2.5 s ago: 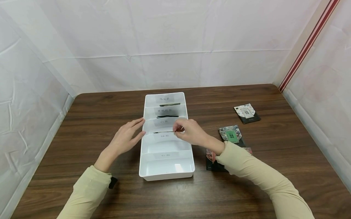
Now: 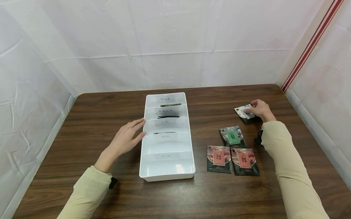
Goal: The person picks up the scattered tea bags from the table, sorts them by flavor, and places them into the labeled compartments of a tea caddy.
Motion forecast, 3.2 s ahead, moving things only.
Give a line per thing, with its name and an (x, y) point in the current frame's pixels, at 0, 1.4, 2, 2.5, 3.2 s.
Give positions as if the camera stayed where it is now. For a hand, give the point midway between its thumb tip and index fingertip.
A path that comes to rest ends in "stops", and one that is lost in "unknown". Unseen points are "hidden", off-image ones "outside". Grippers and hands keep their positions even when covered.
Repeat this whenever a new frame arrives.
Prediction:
white and black tea bag: (247, 114) (245, 115) (238, 109) (228, 106) (205, 107)
right hand: (242, 107) (243, 105) (241, 102) (234, 100) (213, 101)

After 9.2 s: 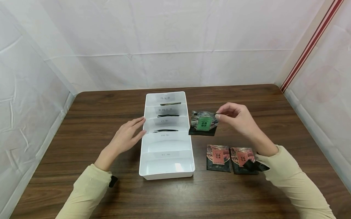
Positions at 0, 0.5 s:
green and black tea bag: (203, 123) (181, 133)
right hand: (212, 115) (190, 125)

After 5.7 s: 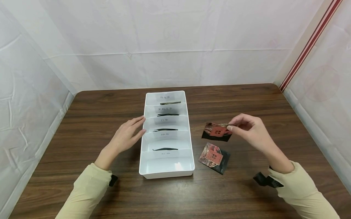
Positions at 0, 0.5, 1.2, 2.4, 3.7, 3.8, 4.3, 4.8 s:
red and black tea bag: (217, 132) (191, 145) (167, 167) stops
right hand: (224, 126) (197, 140) (174, 161) (180, 155) (204, 145) (204, 145) (205, 146) (211, 141)

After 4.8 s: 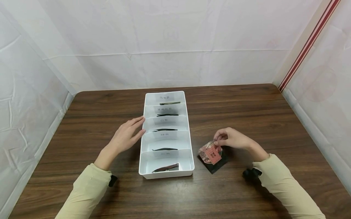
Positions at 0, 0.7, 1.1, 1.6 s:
red and black tea bag: (213, 156) (214, 133) (213, 128) (195, 134)
right hand: (210, 141) (220, 126) (220, 123) (207, 130)

